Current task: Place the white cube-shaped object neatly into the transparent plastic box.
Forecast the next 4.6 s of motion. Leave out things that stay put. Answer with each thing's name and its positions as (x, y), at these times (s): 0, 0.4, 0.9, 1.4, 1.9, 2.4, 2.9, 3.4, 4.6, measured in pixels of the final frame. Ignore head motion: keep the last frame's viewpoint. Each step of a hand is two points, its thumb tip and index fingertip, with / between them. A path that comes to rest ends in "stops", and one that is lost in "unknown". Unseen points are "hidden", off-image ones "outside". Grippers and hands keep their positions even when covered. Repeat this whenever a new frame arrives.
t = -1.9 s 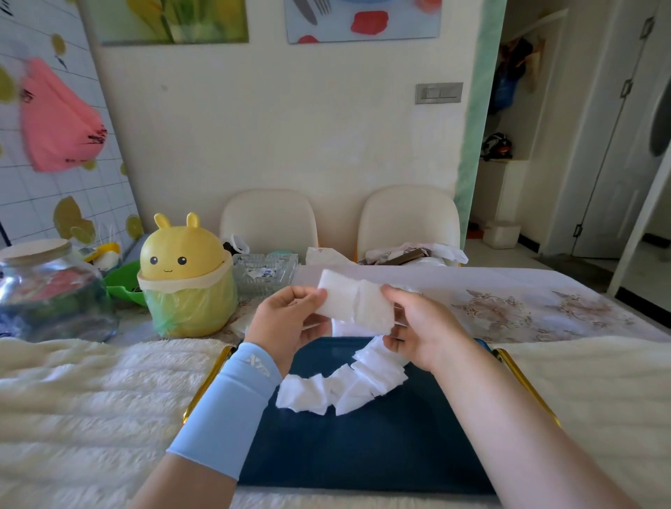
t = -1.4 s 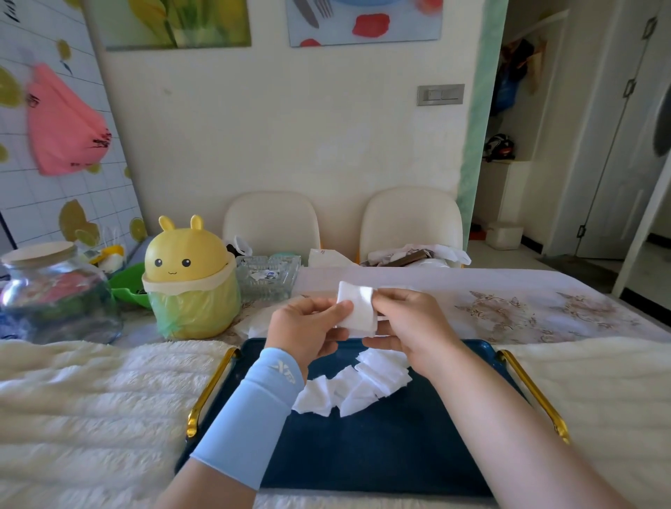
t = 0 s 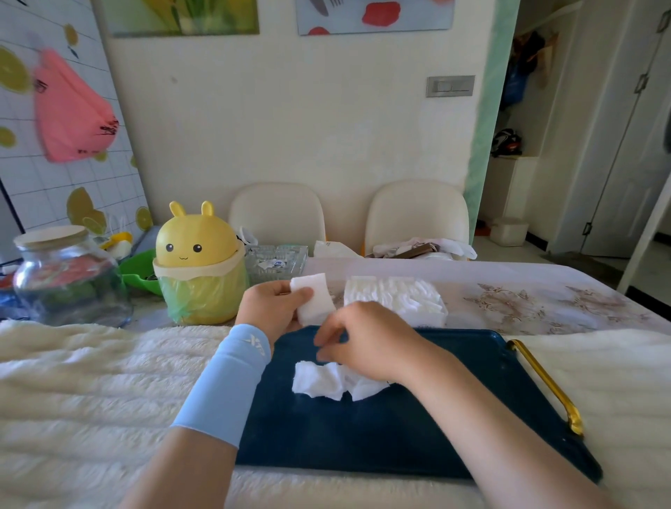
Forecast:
stack of white cotton pads: (312, 298) (312, 299) (347, 310) (328, 305) (323, 306) (360, 315) (369, 305) (368, 298) (353, 297)
white cotton pad: (318, 380) (326, 349) (362, 298) hidden hidden hidden hidden hidden hidden
white cotton pad: (365, 386) (365, 386) (365, 386) (365, 386) (357, 372) (371, 310) hidden hidden hidden
white cotton pad: hidden hidden hidden hidden hidden (358, 410) (358, 410) (358, 410) (358, 284)
left hand: (308, 291)/(308, 289) (308, 290)/(309, 289) (341, 293)/(344, 298) (318, 283)/(320, 288) (315, 286)/(317, 293) (350, 293)/(359, 302) (356, 296)/(372, 300) (354, 292)/(368, 292) (337, 295)/(344, 293)
right hand: (318, 352)/(311, 340) (317, 351)/(332, 346) (360, 293)/(359, 287) (397, 319)/(378, 310) (350, 355)/(342, 352) (362, 300)/(360, 264) (365, 289)/(379, 275) (367, 284)/(376, 285) (362, 280)/(358, 276)

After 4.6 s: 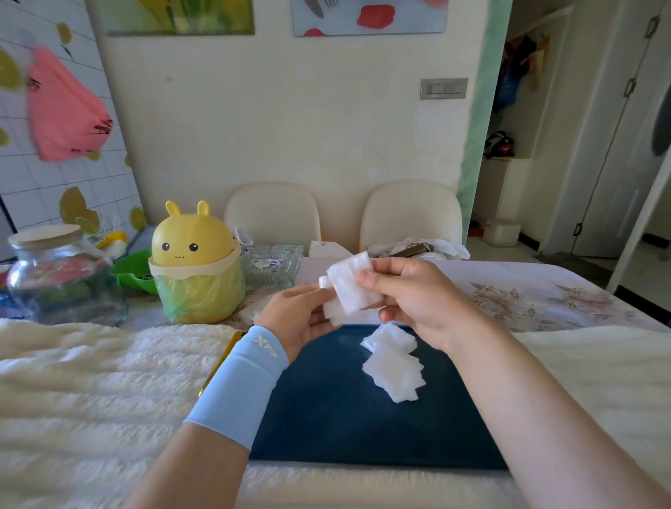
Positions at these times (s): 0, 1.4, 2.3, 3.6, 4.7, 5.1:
stack of white cotton pads: (348, 294) (420, 243) (428, 265) hidden hidden hidden
left hand: (333, 292)/(340, 291) (419, 246)/(409, 222) (426, 281)/(413, 282) (416, 289)/(406, 285) (384, 296)/(380, 278) (377, 289)/(384, 293)
right hand: (357, 277)/(353, 273) (416, 243)/(417, 245) (434, 259)/(431, 268) (418, 279)/(426, 270) (400, 283)/(404, 266) (400, 307)/(427, 315)

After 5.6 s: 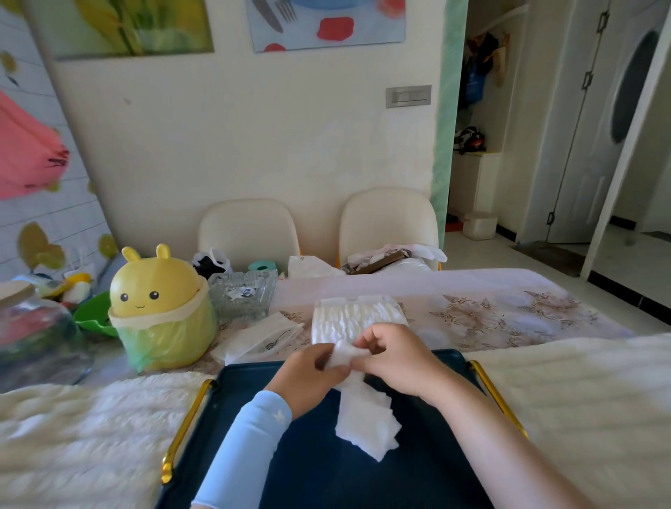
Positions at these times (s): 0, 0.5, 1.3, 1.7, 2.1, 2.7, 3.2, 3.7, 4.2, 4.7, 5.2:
stack of white cotton pads: (346, 357) (342, 337) (346, 339) (315, 337) (317, 338) (330, 340) (318, 335) (320, 341) (319, 338) (325, 347) (324, 349)
white cotton pads: (367, 421) (367, 421) (367, 421) (367, 421) (364, 408) (358, 342) (352, 341) (352, 352) (363, 339) (359, 356) (369, 337)
left hand: (346, 368)/(346, 365) (325, 329)/(339, 335) (334, 321)/(352, 330) (317, 337)/(318, 333) (317, 334)/(318, 334) (331, 326)/(335, 331) (336, 342)/(331, 332) (332, 331)/(336, 332) (330, 328)/(333, 328) (341, 337)/(346, 341) (335, 338)/(335, 341)
right hand: (347, 358)/(351, 345) (349, 332)/(345, 325) (344, 332)/(349, 315) (347, 380)/(353, 374) (356, 410)/(353, 412) (356, 333)/(357, 336) (370, 334)/(364, 317) (341, 354)/(339, 326) (357, 342)/(357, 337) (343, 369)/(332, 344) (364, 338)/(369, 319)

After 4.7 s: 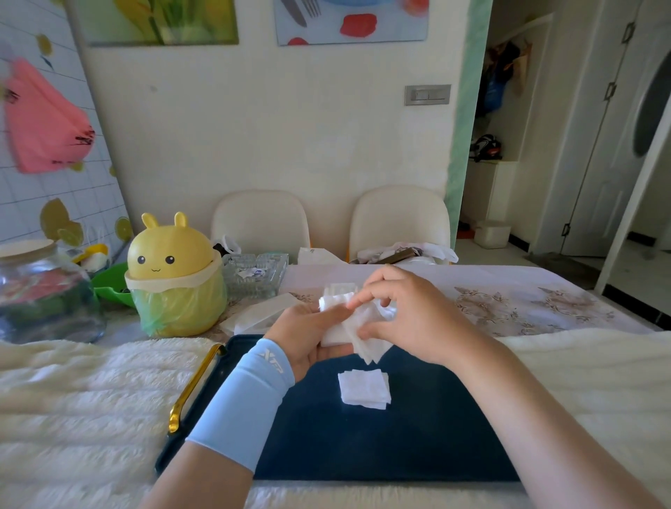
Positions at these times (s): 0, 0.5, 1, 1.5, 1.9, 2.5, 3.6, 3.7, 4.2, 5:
stack of white cotton pads: (335, 318) (334, 321) (359, 324) (365, 321) (351, 313) (361, 314) (325, 309) (330, 313) (335, 317) (338, 300)
white cotton pads: (369, 331) (381, 310) (375, 329) (388, 339) (381, 325) (365, 308) hidden hidden hidden hidden
white cotton pads: (365, 388) (365, 388) (365, 388) (365, 388) (365, 388) (365, 388) (365, 388) (369, 391) (372, 319) (367, 304)
left hand: (352, 305)/(357, 313) (346, 307)/(345, 312) (351, 304)/(360, 311) (368, 310)/(378, 321) (355, 318)/(366, 316) (349, 305)/(356, 311) (323, 301)/(322, 304) (325, 304)/(324, 306) (336, 307)/(337, 311) (357, 317)/(361, 306)
right hand: (354, 334)/(344, 309) (377, 302)/(383, 283) (363, 317)/(363, 304) (355, 306)/(360, 302) (373, 304)/(373, 298) (364, 299)/(369, 295) (359, 392)/(350, 355) (362, 397)/(356, 373) (367, 321)/(367, 309) (365, 292)/(362, 287)

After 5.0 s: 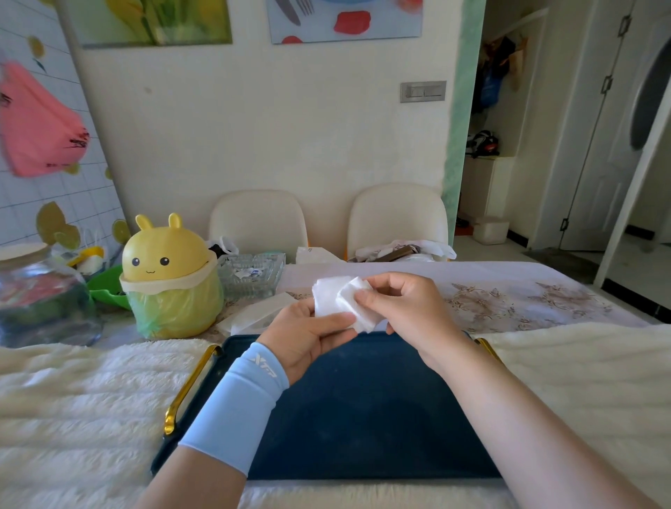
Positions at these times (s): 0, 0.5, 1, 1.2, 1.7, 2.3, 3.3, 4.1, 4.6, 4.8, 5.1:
stack of white cotton pads: (333, 299) (321, 291) (330, 297) (337, 309) (360, 307) (351, 299) (361, 310) (430, 266) (410, 293) (405, 295) (399, 306)
white cotton pads: (362, 302) (361, 283) (369, 282) (359, 290) (362, 295) (376, 269) hidden hidden hidden hidden hidden
left hand: (353, 315)/(356, 304) (343, 306)/(345, 293) (332, 293)/(342, 289) (335, 301)/(341, 306) (354, 298)/(368, 303) (348, 307)/(360, 304) (360, 313)/(348, 288) (405, 308)/(411, 313) (400, 306)/(385, 305) (396, 306)/(387, 309) (391, 304)/(376, 306)
right hand: (360, 290)/(357, 286) (362, 280)/(365, 285) (371, 270)/(376, 275) (362, 279)/(367, 279) (358, 286)/(363, 287) (379, 260)/(377, 268) (366, 312)/(358, 289) (433, 258)/(429, 265) (402, 296)/(417, 299) (402, 301)/(425, 296) (398, 313)/(416, 303)

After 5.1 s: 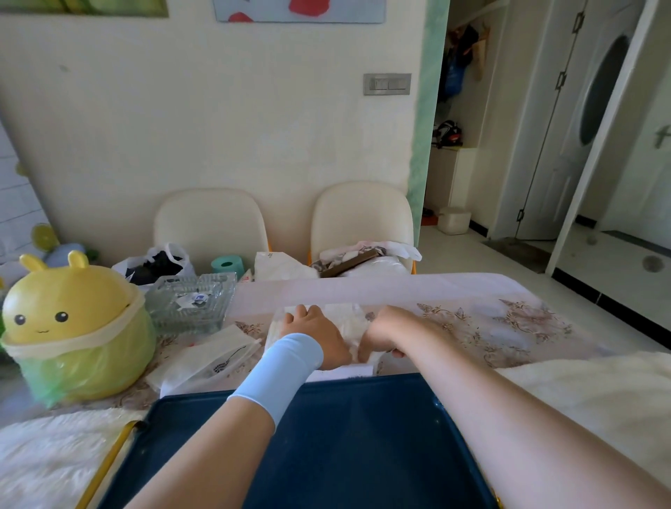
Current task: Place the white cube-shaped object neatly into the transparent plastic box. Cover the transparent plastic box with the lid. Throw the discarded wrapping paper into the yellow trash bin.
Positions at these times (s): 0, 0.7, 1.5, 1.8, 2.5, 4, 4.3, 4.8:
translucent plastic box lid: hidden hidden hidden hidden (315, 302) (300, 350) stops
yellow bunny trash bin lid: (66, 302) (66, 302) (66, 302) (66, 302) (66, 302) (66, 302) (96, 294) (82, 295)
left hand: (350, 348)/(334, 345) (342, 353)/(345, 338) (306, 333)/(305, 306) (304, 334)/(301, 309) (278, 296)/(274, 309) (261, 334)/(265, 306) (70, 293)/(80, 272) (57, 270)/(64, 256)
right hand: (358, 356)/(379, 340) (359, 346)/(367, 332) (326, 336)/(341, 311) (313, 335)/(326, 307) (370, 313)/(358, 309) (266, 338)/(268, 304) (117, 313)/(103, 278) (65, 290)/(86, 253)

